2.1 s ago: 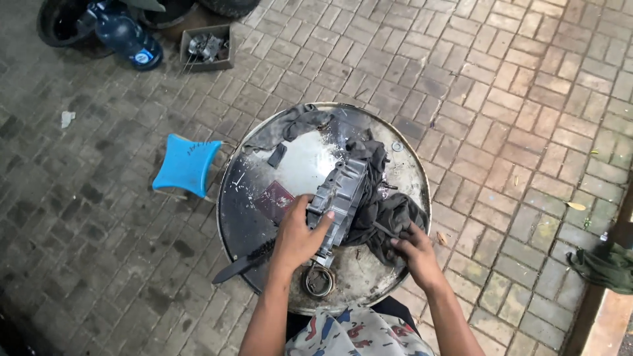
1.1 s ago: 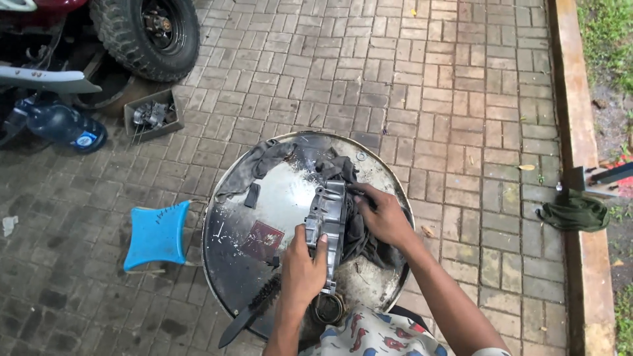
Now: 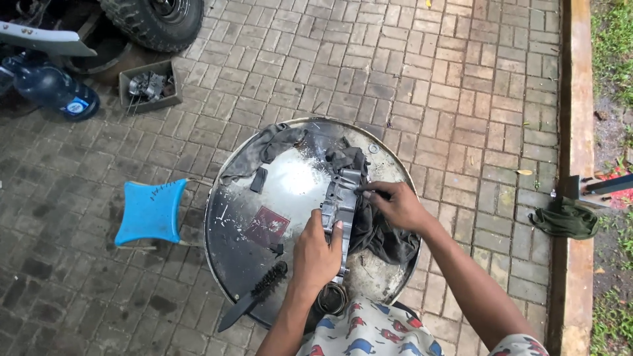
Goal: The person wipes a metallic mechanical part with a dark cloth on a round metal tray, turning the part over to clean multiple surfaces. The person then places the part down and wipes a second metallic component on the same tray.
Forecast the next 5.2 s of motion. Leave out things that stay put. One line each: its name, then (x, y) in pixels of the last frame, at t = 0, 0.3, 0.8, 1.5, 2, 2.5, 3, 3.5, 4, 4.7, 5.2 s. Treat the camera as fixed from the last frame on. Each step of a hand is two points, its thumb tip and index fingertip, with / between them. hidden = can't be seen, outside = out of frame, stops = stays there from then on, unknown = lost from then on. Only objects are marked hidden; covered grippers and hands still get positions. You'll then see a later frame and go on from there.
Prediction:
small dark folded abrasive cloth: (370, 191) (368, 189) (365, 185) (371, 178) (376, 197) (378, 192) (374, 199) (371, 179) stops
right hand: (364, 199)/(355, 191) (365, 200)/(356, 191) (364, 195)/(353, 188) (366, 186)/(358, 177) (379, 207)/(373, 194) (380, 207)/(375, 187) (382, 225)/(382, 199) (370, 181)/(371, 181) (357, 185)/(358, 175) stops

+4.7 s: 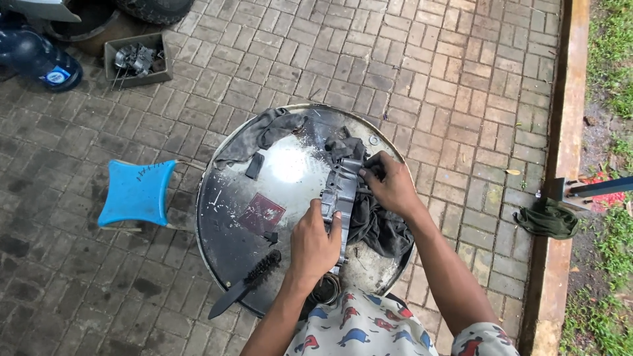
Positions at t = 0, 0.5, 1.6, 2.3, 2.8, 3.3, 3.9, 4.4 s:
small dark folded abrasive cloth: (372, 168) (373, 168) (371, 170) (361, 189) (361, 186) (355, 186) (365, 179) (360, 179)
right hand: (361, 176)/(364, 167) (362, 176)/(365, 168) (358, 182)/(360, 173) (346, 197)/(349, 194) (345, 193)/(350, 191) (345, 197)/(347, 195) (348, 187)/(356, 184) (343, 192)/(350, 188)

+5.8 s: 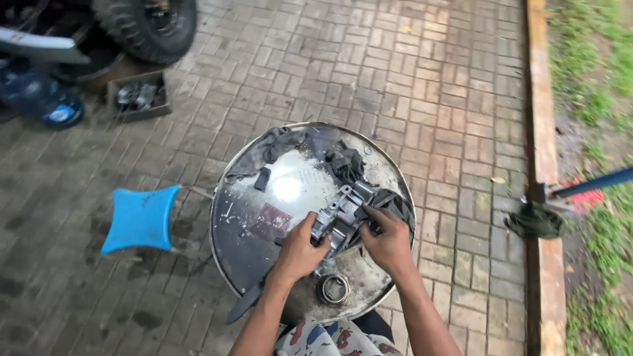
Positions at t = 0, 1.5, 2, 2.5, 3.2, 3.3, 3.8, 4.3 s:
silver metal engine casing: (339, 222) (346, 208) (347, 208) (345, 207) (347, 204) stops
small dark folded abrasive cloth: (364, 215) (364, 198) (366, 201) (364, 202) (372, 190) (371, 192) (374, 193) (378, 192)
left hand: (327, 236)/(321, 222) (335, 217)/(331, 211) (335, 216)/(330, 207) (333, 214)/(328, 206) (338, 222)/(334, 208) (339, 223)/(334, 209) (341, 219)/(336, 205) (343, 217)/(337, 200)
right hand: (362, 225)/(361, 206) (372, 233)/(362, 201) (371, 232)/(364, 206) (366, 215)/(358, 199) (361, 197)/(363, 190) (363, 196)/(362, 191) (365, 195)/(365, 190) (368, 202)/(370, 197)

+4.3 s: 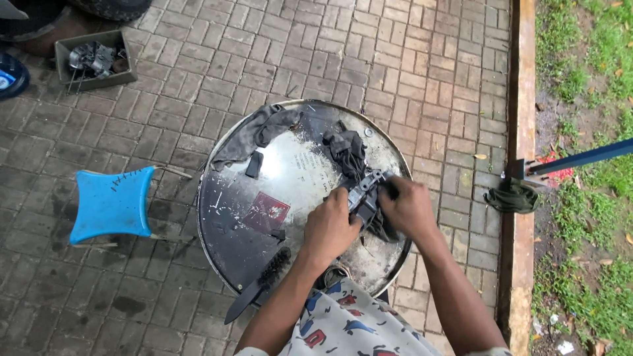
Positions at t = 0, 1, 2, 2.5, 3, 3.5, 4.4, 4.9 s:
right hand: (379, 198)/(381, 193) (380, 199)/(381, 194) (382, 205)/(387, 202) (387, 211)/(391, 206) (379, 195)/(381, 190) (376, 198)/(379, 193) (377, 210)/(375, 202) (384, 207)/(384, 199)

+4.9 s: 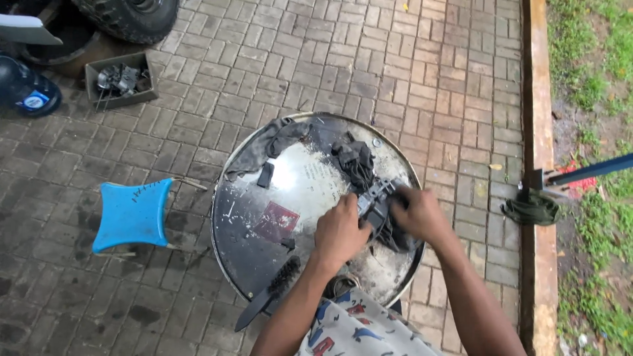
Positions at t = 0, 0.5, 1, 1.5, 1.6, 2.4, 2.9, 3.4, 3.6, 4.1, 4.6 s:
silver metal engine casing: (371, 208) (370, 207) (370, 206) (368, 204) (367, 204) (359, 215) (359, 215) (360, 218) stops
small dark folded abrasive cloth: (399, 200) (397, 197) (397, 193) (389, 198) (391, 193) (378, 189) (376, 187) (367, 193) (363, 201) (359, 201) (366, 194)
right hand: (389, 213)/(389, 205) (386, 212)/(386, 202) (383, 202)/(384, 197) (382, 207)/(383, 204) (381, 204)/(381, 202) (375, 198)/(368, 190) (382, 200)/(365, 185) (379, 204)/(355, 191) (373, 212)/(349, 201) (368, 208)/(346, 199) (375, 207)/(357, 187)

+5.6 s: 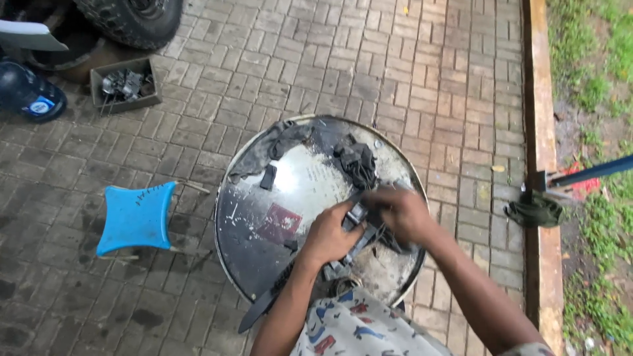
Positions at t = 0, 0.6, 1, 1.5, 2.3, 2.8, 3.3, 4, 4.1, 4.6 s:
small dark folded abrasive cloth: (368, 202) (377, 197) (367, 208) (367, 200) (368, 191) (359, 199) (358, 203) (352, 203) (349, 202) (367, 190)
left hand: (372, 219)/(365, 214) (368, 226)/(363, 218) (370, 229)/(365, 220) (373, 227)/(366, 217) (370, 224)/(364, 206) (366, 229)/(360, 213) (367, 233)/(363, 219) (365, 227)/(361, 216) (363, 228)/(360, 217) (366, 238)/(357, 220)
right hand: (380, 217)/(360, 202) (383, 213)/(364, 196) (381, 220)/(357, 202) (381, 211)/(360, 195) (373, 207)/(369, 194) (363, 210)/(355, 206) (370, 210)/(351, 207) (366, 206)/(349, 208) (360, 205)/(347, 203) (372, 200)/(356, 176)

